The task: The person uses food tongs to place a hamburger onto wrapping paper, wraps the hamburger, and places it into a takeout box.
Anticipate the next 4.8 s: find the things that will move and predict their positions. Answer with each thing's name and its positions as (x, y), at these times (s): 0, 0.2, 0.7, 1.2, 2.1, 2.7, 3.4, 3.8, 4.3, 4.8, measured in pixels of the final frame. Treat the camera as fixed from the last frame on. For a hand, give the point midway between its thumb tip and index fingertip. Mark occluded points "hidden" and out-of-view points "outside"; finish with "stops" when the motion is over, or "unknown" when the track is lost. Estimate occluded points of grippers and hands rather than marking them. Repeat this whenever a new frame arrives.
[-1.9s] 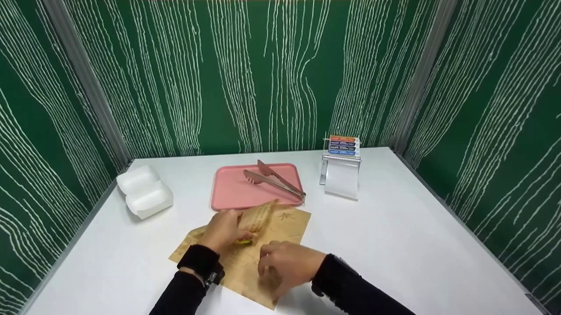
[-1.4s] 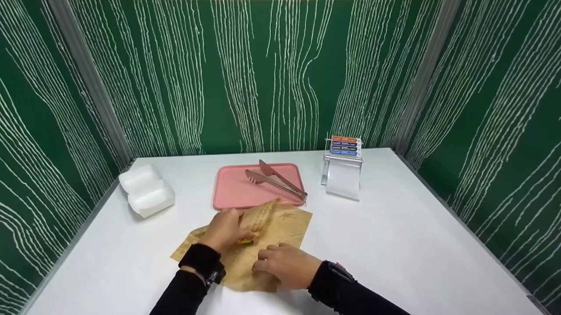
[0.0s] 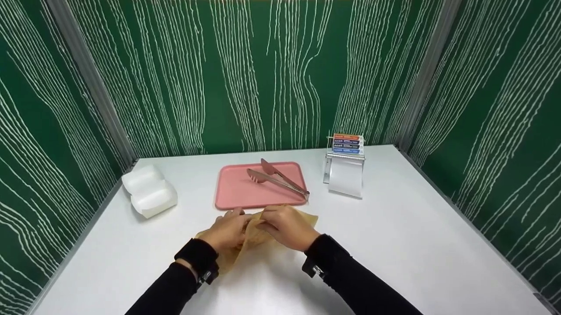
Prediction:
brown wrapping paper: (252, 236) (251, 236) (251, 233) stops
left hand: (270, 228) (268, 222) (262, 222) (252, 227) (243, 247) (227, 249) (226, 246) (221, 252) (235, 227) (253, 203)
right hand: (268, 226) (266, 225) (267, 212) (261, 207) (263, 213) (267, 210) stops

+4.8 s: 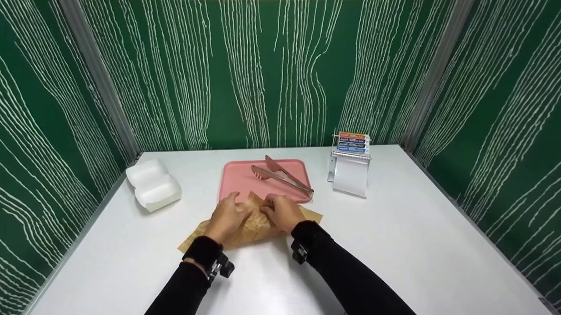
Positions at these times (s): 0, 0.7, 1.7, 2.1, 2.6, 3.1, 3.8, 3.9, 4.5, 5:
left hand: (257, 200) (266, 203) (275, 224) (275, 224) (279, 211) (281, 213) (283, 213) stops
right hand: (274, 209) (274, 204) (285, 211) (297, 205) (324, 218) (321, 215) (322, 209) (322, 205) (318, 229) (313, 219)

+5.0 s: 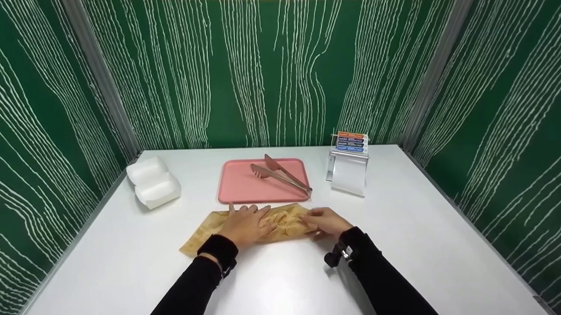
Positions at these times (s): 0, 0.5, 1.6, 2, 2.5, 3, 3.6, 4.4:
left hand: (285, 213) (286, 216) (287, 218) (286, 220) (284, 212) (283, 213) (288, 217) (298, 225)
right hand: (311, 217) (315, 232) (316, 233) (319, 211) (322, 213) (320, 209) (310, 198) (288, 195)

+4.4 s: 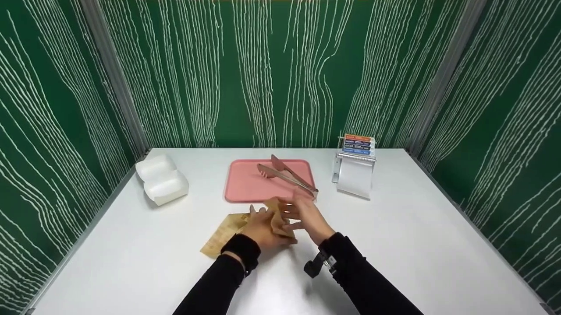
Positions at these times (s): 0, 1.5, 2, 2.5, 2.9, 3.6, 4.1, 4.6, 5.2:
left hand: (304, 225) (299, 218) (295, 206) (273, 208) (256, 212) (261, 214) (261, 220) (266, 217) (267, 219)
right hand: (295, 194) (285, 214) (287, 216) (285, 214) (286, 211) (284, 219) (293, 212) (294, 211) (297, 201)

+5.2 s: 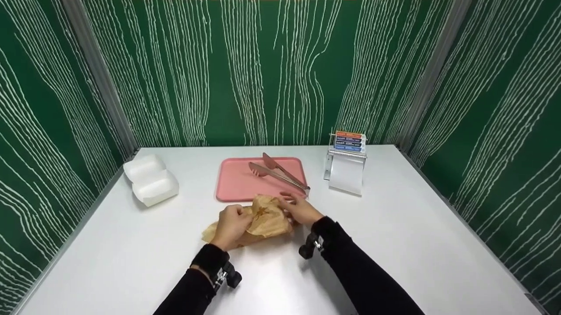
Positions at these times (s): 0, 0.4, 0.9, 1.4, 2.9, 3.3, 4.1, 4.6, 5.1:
brown wrapping paper: (259, 222) (262, 224) (259, 223) (259, 224) (252, 223) stops
left hand: (259, 217) (263, 216) (261, 218) (261, 217) (284, 216) (283, 209) (282, 215) stops
right hand: (289, 199) (291, 203) (297, 203) (294, 202) (288, 202) (291, 216) (279, 213) (278, 217) (274, 220)

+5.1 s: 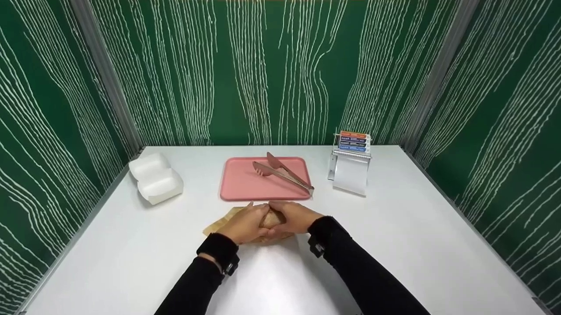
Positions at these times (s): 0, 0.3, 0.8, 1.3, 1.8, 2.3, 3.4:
left hand: (284, 216) (284, 218) (279, 214) (240, 207) (228, 222) (235, 206) (263, 196)

